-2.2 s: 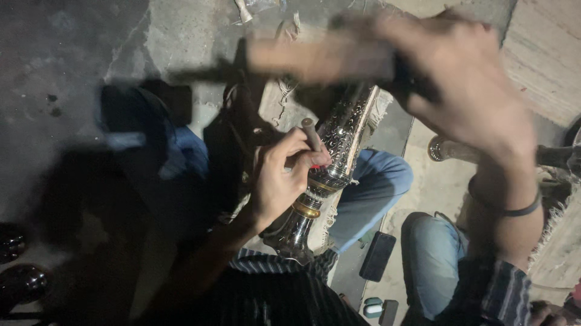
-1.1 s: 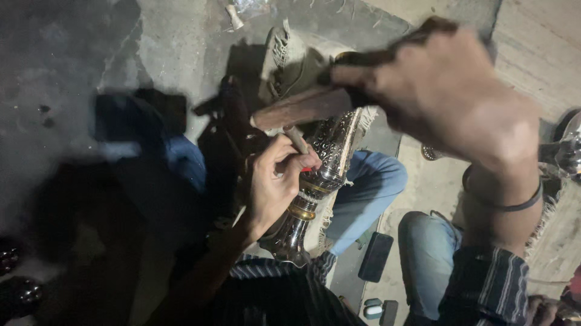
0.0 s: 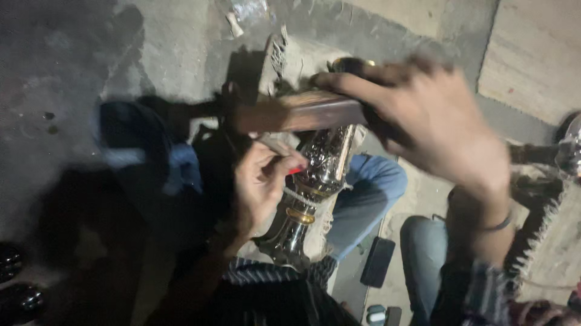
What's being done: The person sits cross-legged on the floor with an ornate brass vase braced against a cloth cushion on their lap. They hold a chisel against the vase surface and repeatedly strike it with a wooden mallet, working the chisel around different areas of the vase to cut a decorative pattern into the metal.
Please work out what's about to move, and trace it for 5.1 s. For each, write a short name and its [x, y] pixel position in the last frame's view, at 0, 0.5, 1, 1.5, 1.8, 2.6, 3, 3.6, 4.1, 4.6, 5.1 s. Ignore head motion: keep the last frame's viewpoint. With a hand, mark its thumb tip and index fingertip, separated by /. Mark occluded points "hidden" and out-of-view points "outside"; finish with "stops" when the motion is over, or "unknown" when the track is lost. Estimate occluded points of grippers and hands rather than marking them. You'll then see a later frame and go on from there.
wooden mallet stick: [313, 111] [378, 160] [334, 203] hidden hidden hidden hidden hidden hidden hidden hidden
metal chisel: [281, 149] [233, 146] [243, 164] [234, 171] [232, 176] [230, 174] [254, 147] [263, 162] [270, 171] [245, 159] [251, 158]
rope strap: [294, 195] [294, 195] [294, 195] [294, 195] [294, 195] [294, 195] [293, 196] [292, 202] [297, 202] [286, 186] [281, 184]
left hand: [293, 160]/[291, 154] [247, 158]/[236, 149] [258, 172]/[250, 158] [249, 179]/[243, 167] [247, 183]/[239, 172] [245, 179]/[238, 169] [265, 163]/[263, 144] [262, 175]/[267, 161] [269, 186]/[281, 170] [255, 171]/[256, 158] [257, 174]/[262, 154]
right hand: [356, 110]/[323, 75] [359, 175]/[380, 164] [336, 191]/[346, 173] [277, 230]/[280, 212] [292, 238]/[284, 214] [290, 244]/[290, 230] [299, 239]/[298, 224] [298, 237]/[298, 224] [302, 241]/[287, 223] [305, 239]/[293, 227] [320, 195]/[330, 171]

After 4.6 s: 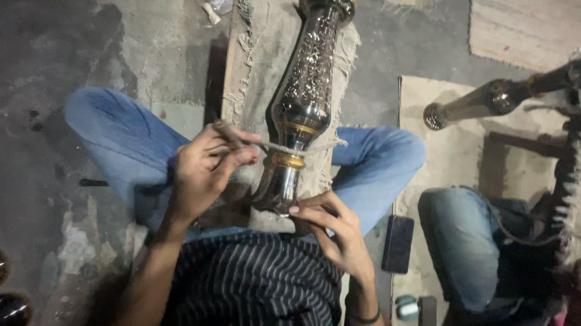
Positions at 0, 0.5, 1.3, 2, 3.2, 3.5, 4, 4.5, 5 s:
wooden mallet stick: hidden hidden hidden [434, 129] [416, 169] [396, 173] [449, 147] [414, 149] [401, 111]
metal chisel: [234, 139] [240, 136] [309, 150] [330, 159] [342, 178] [335, 160] [346, 166] [346, 165] [331, 156]
rope strap: [274, 147] [270, 147] [236, 134] stops
left hand: [246, 151]/[246, 138] [248, 151]/[252, 132] [305, 175]/[310, 154] [323, 182]/[335, 144] [317, 195]/[333, 170] [326, 184]/[352, 149] [328, 180]/[352, 146] [329, 180]/[329, 168] [326, 173]/[337, 147]
right hand: [312, 226]/[296, 210] [322, 175]/[328, 149] [329, 193]/[333, 162] [381, 160]/[404, 131] [366, 187]/[393, 158] [362, 187]/[385, 166] [388, 163]/[415, 143] [389, 166]/[419, 121] [399, 152]/[398, 115]

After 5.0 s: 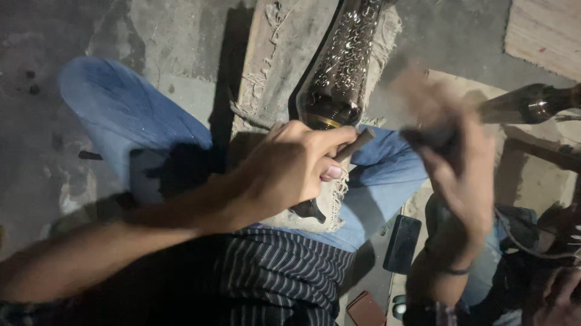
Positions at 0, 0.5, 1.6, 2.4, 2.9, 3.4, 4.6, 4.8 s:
wooden mallet stick: [427, 109] [375, 109] [435, 109] [440, 147] [408, 173] [433, 156] [430, 82] [387, 41]
metal chisel: [348, 151] [332, 143] [287, 123] [353, 155] [359, 173] [362, 160] [333, 145] [313, 140]
left hand: [340, 169]/[356, 142] [330, 161]/[334, 138] [305, 150]/[300, 140] [342, 181]/[363, 141] [339, 187]/[367, 160] [340, 168]/[370, 147] [331, 159]/[340, 133] [317, 153]/[312, 143]
right hand: [417, 152]/[423, 113] [398, 117]/[396, 88] [412, 156]/[442, 106] [410, 162]/[447, 123] [401, 185]/[426, 168] [391, 178]/[422, 152] [396, 135]/[403, 65] [406, 114]/[397, 55]

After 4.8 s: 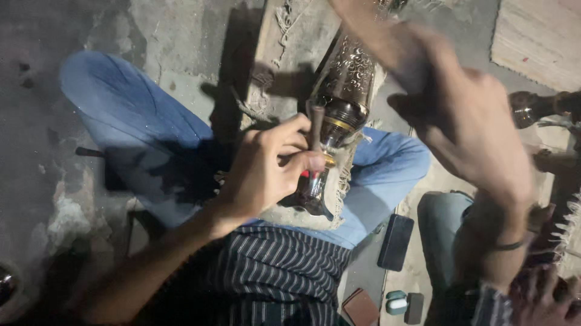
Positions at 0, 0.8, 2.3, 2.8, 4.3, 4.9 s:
wooden mallet stick: [389, 47] [303, 76] [496, 106] [470, 171] [428, 49] [308, 88]
metal chisel: [315, 140] [300, 152] [352, 159] [354, 172] [330, 146] [296, 145]
left hand: [319, 154]/[314, 143] [315, 169]/[303, 166] [334, 166]/[362, 143] [328, 169]/[359, 166] [326, 160]/[327, 147] [309, 158]/[304, 151]
right hand: [404, 117]/[398, 61] [376, 97]/[329, 42] [420, 169]/[478, 104] [420, 189]/[436, 166] [406, 115]/[427, 49] [397, 84]/[362, 70]

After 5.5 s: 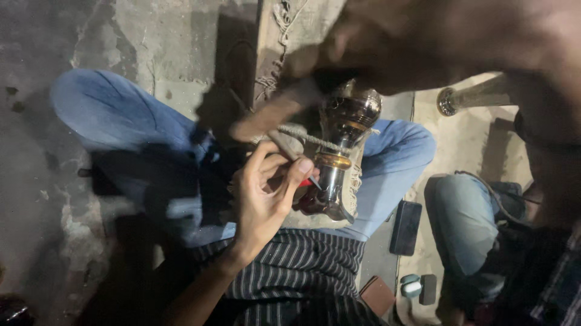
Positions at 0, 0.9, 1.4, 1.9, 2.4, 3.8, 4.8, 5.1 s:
wooden mallet stick: [286, 107] [393, 167] [385, 154] [398, 128] [404, 104] [353, 155] [418, 121] [407, 130]
metal chisel: [292, 156] [288, 149] [349, 156] [342, 152] [341, 149] [342, 158] [350, 155] [352, 156]
left hand: [306, 161]/[297, 158] [294, 174]/[292, 148] [343, 181]/[358, 149] [339, 169]/[350, 139] [332, 171]/[347, 131] [339, 174]/[334, 158] [342, 185]/[348, 153] [343, 184]/[352, 143]
right hand: [345, 76]/[311, 49] [367, 190]/[388, 157] [357, 172]/[374, 163] [370, 156]/[396, 129] [377, 140]/[402, 112] [344, 191]/[358, 148] [395, 150]/[418, 127] [391, 154]/[405, 101]

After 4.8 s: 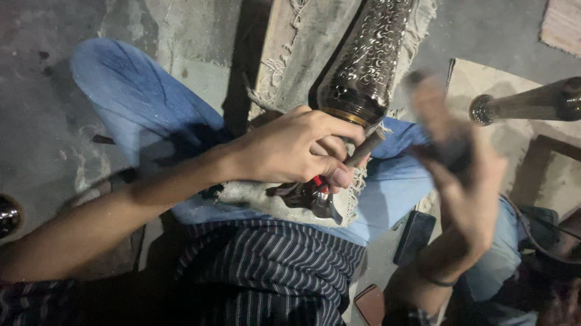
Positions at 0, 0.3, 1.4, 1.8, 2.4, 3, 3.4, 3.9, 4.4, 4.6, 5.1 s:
wooden mallet stick: [441, 127] [425, 134] [400, 149] [423, 154] [440, 133] [383, 163] [426, 127] [430, 71] [431, 94] [439, 111] [466, 110]
metal chisel: [359, 154] [361, 155] [348, 152] [357, 157] [350, 155] [347, 162] [326, 141] [339, 141] [368, 154] [365, 154] [359, 154]
left hand: [345, 183]/[357, 152] [347, 183]/[364, 141] [331, 162]/[352, 149] [352, 184]/[357, 153] [340, 181]/[349, 157] [333, 177]/[352, 161] [334, 163]/[330, 144] [340, 161]/[338, 148] [358, 180]/[371, 150] [355, 182]/[366, 144] [349, 180]/[354, 155]
right hand: [412, 156]/[440, 133] [405, 158]/[426, 101] [391, 184]/[404, 130] [391, 180]/[422, 152] [401, 158]/[443, 127] [375, 193]/[397, 154] [392, 156]/[418, 137] [418, 116]/[445, 80] [409, 144]/[436, 91] [413, 152]/[441, 108] [416, 144]/[449, 124]

